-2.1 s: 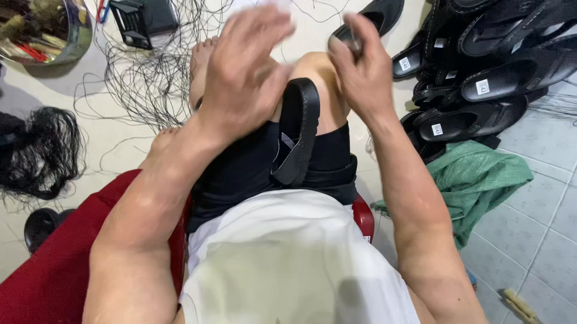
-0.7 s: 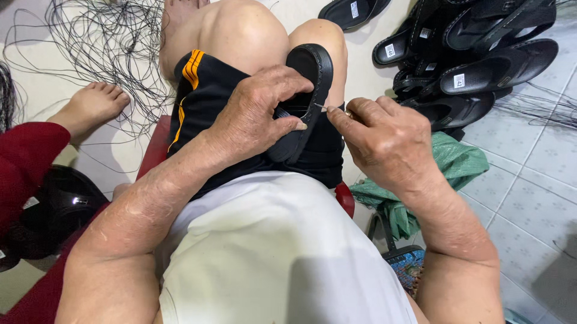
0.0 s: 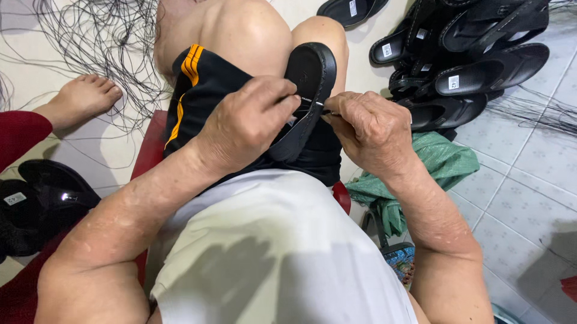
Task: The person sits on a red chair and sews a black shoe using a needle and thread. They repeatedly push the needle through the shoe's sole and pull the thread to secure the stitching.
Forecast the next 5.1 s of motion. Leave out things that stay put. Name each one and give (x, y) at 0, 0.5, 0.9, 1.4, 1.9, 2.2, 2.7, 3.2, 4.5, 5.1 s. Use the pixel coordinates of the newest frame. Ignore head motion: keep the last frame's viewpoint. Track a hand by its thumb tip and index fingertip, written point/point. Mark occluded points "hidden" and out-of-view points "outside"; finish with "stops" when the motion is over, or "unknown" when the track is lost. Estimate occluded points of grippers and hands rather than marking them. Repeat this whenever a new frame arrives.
black sandal: (305, 102) (310, 99) (310, 99) (317, 114) (320, 112) (308, 110) (303, 110) (307, 100) (302, 101) (302, 101)
sewing awl with brass-capped handle: (326, 109) (327, 111) (328, 107) (349, 130) (349, 127) (336, 118) (357, 145) (362, 131) (385, 120) (346, 115)
black sewing thread: hidden (310, 105) (301, 95) (318, 106) (315, 105) (319, 105) (327, 107) (334, 108) (337, 119) (296, 116)
left hand: (294, 110)/(296, 98) (310, 109)/(312, 114) (294, 93)/(298, 80) (315, 106)/(317, 93) (309, 98)/(313, 73) (337, 75)/(346, 63) (336, 74)/(325, 68) (307, 100)/(293, 100) (278, 52)/(279, 74) (287, 110)/(283, 109)
right hand: (331, 109)/(325, 105) (329, 110)/(326, 108) (327, 113)/(327, 108) (347, 139)/(347, 130) (345, 133)/(343, 123) (336, 124)/(335, 114) (354, 155)/(357, 142) (335, 114)/(338, 125) (350, 131)/(349, 135) (308, 128)/(303, 108)

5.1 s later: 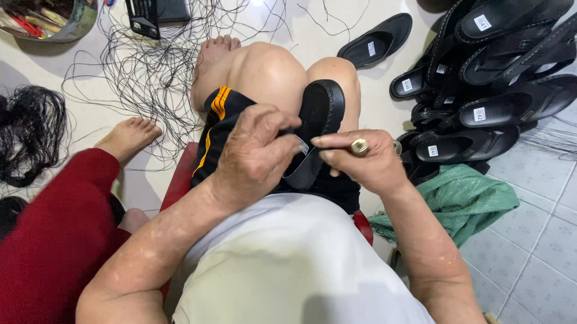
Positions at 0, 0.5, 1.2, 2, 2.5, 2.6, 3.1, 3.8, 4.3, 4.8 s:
sewing awl with brass-capped handle: (360, 146) (354, 153) (537, 80) (497, 126) (477, 149) (473, 153) (385, 128) (354, 147) (349, 140) (331, 128)
black sewing thread: (311, 147) (321, 144) (325, 123) (324, 127) (341, 132) (344, 133) (338, 139) (273, 130) (313, 136) (314, 133)
left hand: (301, 142)/(297, 140) (288, 142)/(292, 138) (278, 131)/(270, 131) (278, 128)/(267, 131) (238, 123)/(200, 70) (298, 152)/(298, 121) (294, 135)/(297, 148) (81, 95)/(76, 97) (315, 147)/(324, 111) (315, 141)/(325, 109)
right hand: (323, 158)/(318, 139) (317, 142)/(319, 133) (503, 67)/(512, 77) (557, 80)/(548, 78) unknown

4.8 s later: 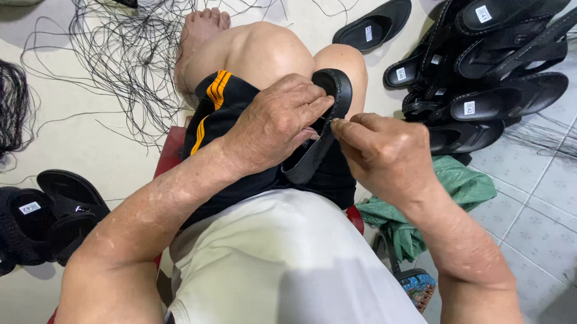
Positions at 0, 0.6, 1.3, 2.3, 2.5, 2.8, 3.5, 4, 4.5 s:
sewing awl with brass-capped handle: (335, 122) (347, 128) (384, 156) (410, 145) (372, 150) (501, 77) (427, 147) (391, 122) (389, 145)
black sewing thread: (319, 128) (324, 125) (352, 138) (355, 132) (325, 144) (335, 120) (347, 126) (341, 133) (265, 108)
left hand: (315, 134)/(330, 102) (318, 129)/(327, 129) (322, 124)/(328, 114) (308, 136)/(308, 136) (319, 149)/(319, 156) (314, 130)/(306, 140) (291, 141)/(300, 99) (311, 124)/(312, 142) (86, 61)/(95, 71)
right hand: (348, 128)/(337, 124) (354, 131)/(349, 126) (383, 158)/(378, 151) (374, 160)/(362, 148) (332, 147)/(323, 135) (455, 71)/(459, 72) (396, 141)/(398, 141) (372, 125)/(372, 144) (396, 151)/(386, 130)

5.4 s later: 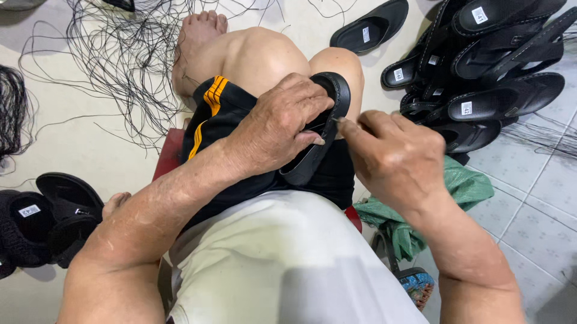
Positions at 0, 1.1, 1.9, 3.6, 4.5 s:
sewing awl with brass-capped handle: (341, 122) (346, 125) (381, 179) hidden (419, 121)
black sewing thread: (314, 126) (323, 123) (352, 149) (271, 109) (352, 128)
left hand: (321, 144)/(330, 104) (317, 127)/(323, 123) (335, 124)/(333, 109) (251, 89)/(233, 117) (320, 104)/(318, 123)
right hand: (353, 120)/(343, 122) (344, 129)/(345, 124) (381, 183)/(380, 176) (540, 125)/(545, 125) (398, 127)/(395, 144)

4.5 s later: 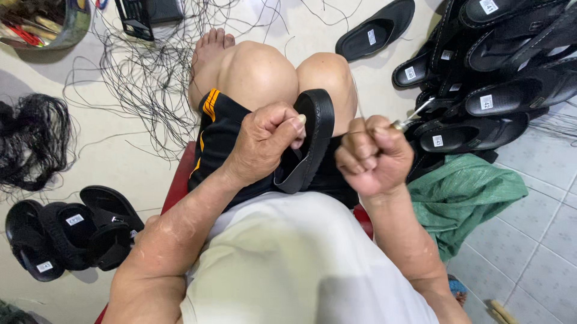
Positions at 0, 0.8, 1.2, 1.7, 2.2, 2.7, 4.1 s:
black sandal: (308, 140) (308, 140) (321, 137) (316, 134) (315, 140) (322, 136) (322, 133)
sewing awl with brass-capped handle: (401, 124) (342, 144) (351, 139) (328, 129) (336, 139) (347, 135) (418, 150)
black sewing thread: (337, 135) (261, 121) (318, 137) (320, 138) (322, 139) (324, 140) (362, 143)
left hand: (302, 114)/(303, 132) (163, 83)/(137, 65) (328, 158)/(332, 83) (326, 154)/(327, 81) (315, 137)/(315, 118) (314, 142)/(322, 145) (319, 121)/(321, 128)
right hand: (380, 131)/(380, 148) (346, 155)/(344, 144) (362, 143)/(352, 140) (334, 134)/(331, 130) (336, 142)/(340, 139) (346, 136)/(344, 134) (370, 163)/(376, 166)

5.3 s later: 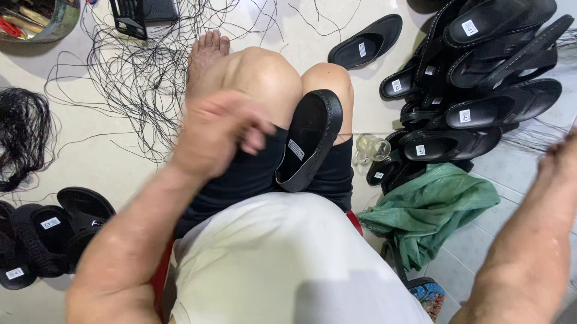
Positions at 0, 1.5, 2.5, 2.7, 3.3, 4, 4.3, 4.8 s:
black sandal: (310, 140) (318, 133) (309, 126) (309, 126) (317, 121) stops
sewing awl with brass-capped handle: hidden (380, 127) (366, 158) (339, 154) (343, 141) (334, 136) stops
black sewing thread: (302, 133) (342, 97) (250, 101) (260, 114) (260, 114) (217, 100) (219, 102) (227, 105)
left hand: (251, 102)/(261, 120) (323, 97)/(324, 116) (40, 21)/(40, 48) (171, 58)/(139, 39) (316, 142)/(325, 80) (318, 130)/(309, 126) (323, 146)/(309, 146) (314, 166)/(318, 163)
right hand: (564, 120)/(571, 128) (342, 111)/(344, 133) (364, 165)/(365, 147) (336, 158)/(339, 148) (358, 159)/(342, 142) (336, 143)/(338, 137) stops

